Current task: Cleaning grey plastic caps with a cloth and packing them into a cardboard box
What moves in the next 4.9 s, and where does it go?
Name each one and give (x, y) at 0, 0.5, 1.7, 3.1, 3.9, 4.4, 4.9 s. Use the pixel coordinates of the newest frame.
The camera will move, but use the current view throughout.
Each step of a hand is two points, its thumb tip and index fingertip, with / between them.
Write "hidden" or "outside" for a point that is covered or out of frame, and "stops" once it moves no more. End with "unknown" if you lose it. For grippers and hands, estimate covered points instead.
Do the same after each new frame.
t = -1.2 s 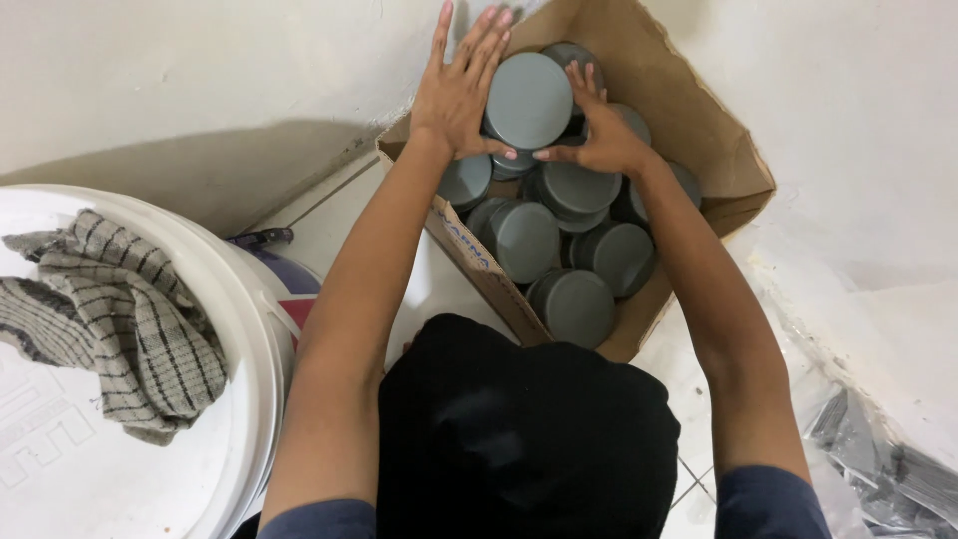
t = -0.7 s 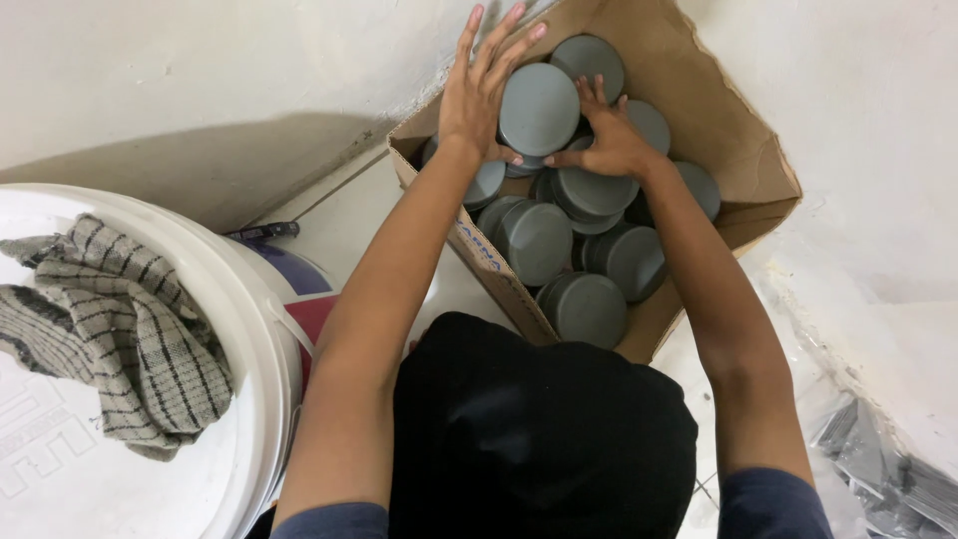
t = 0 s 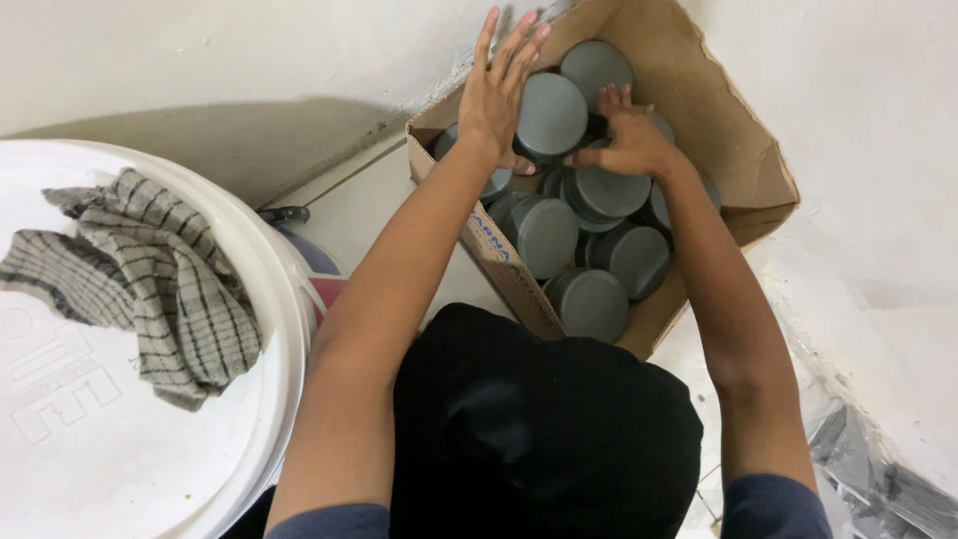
grey plastic cap: (549, 115) (501, 160) stops
grey checked cloth: (157, 281) (157, 281) (157, 281) (157, 281) (104, 275) (38, 309) (73, 318)
left hand: (527, 174)/(543, 53) (457, 194)/(419, 36) outside outside outside outside outside
right hand: (568, 164)/(599, 87) (480, 171)/(529, 68) outside outside outside outside outside

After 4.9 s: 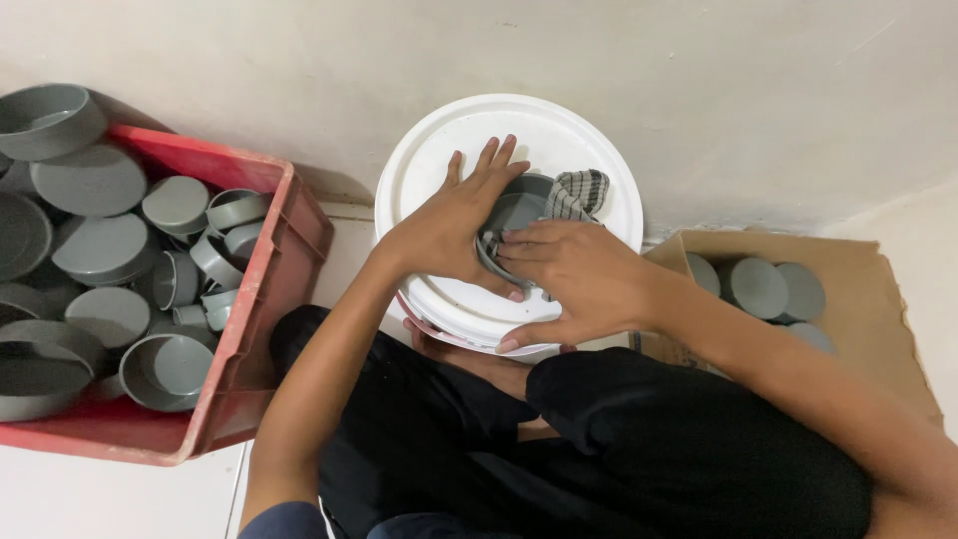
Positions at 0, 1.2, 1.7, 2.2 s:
grey checked cloth: (566, 207) (546, 237) (551, 233) (610, 188)
left hand: (520, 310)/(528, 169) (529, 295)/(528, 167) (517, 293)/(526, 160) (519, 281)/(506, 149)
right hand: (502, 350)/(506, 269) (502, 335)/(506, 230) (500, 333)/(501, 235) (587, 206)/(581, 189)

